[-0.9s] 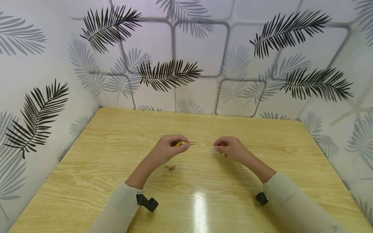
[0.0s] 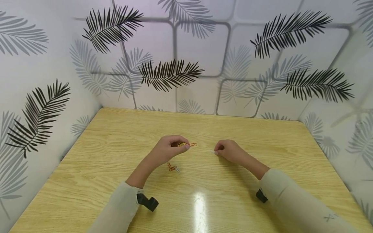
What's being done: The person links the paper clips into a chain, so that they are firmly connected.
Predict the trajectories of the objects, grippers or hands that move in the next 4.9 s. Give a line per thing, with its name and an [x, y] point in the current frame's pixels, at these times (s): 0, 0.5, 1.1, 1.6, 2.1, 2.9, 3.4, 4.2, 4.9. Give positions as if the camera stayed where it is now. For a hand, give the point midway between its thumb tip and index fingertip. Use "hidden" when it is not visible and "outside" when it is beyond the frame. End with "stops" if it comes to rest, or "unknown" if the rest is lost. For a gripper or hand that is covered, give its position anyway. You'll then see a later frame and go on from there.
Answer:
chain of colored paper clips: [174, 157] [174, 158] [183, 155] [188, 153] [188, 154] [176, 166] [175, 167] [164, 158] [160, 156]
white paper clip: [213, 152] [213, 152] [206, 149] [203, 152] [203, 151] [202, 145] [199, 145] [178, 134] [168, 135]
left hand: [190, 144] [192, 145] [196, 148] [197, 151] [197, 151] [198, 148] [197, 146] [179, 135] [169, 136]
right hand: [214, 149] [214, 149] [208, 145] [205, 149] [206, 148] [204, 142] [201, 143] [191, 152] [181, 165]

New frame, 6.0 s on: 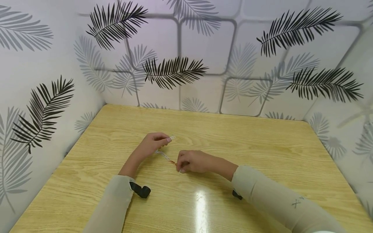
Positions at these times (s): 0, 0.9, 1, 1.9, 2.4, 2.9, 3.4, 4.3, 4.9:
chain of colored paper clips: [163, 155] [178, 156] [182, 158] [199, 153] [200, 158] [201, 159] [204, 151] [217, 167] [217, 175]
white paper clip: [171, 138] [185, 136] [188, 138] [201, 142] [203, 146] [203, 146] [203, 141] hidden hidden
left hand: [173, 138] [185, 137] [188, 138] [199, 144] [201, 146] [201, 145] [200, 142] [206, 162] [206, 161]
right hand: [181, 167] [195, 146] [196, 146] [209, 140] [207, 143] [207, 143] [212, 140] [229, 160] [226, 163]

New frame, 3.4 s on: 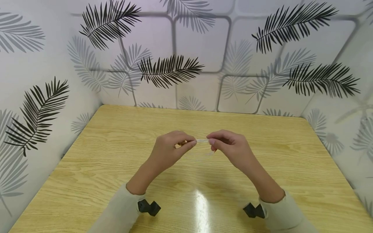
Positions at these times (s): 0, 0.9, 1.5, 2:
chain of colored paper clips: [200, 150] [213, 166] [214, 173] [212, 167]
left hand: [196, 141] [202, 161] [203, 160] [204, 152]
right hand: [208, 139] [225, 159] [223, 161] [222, 154]

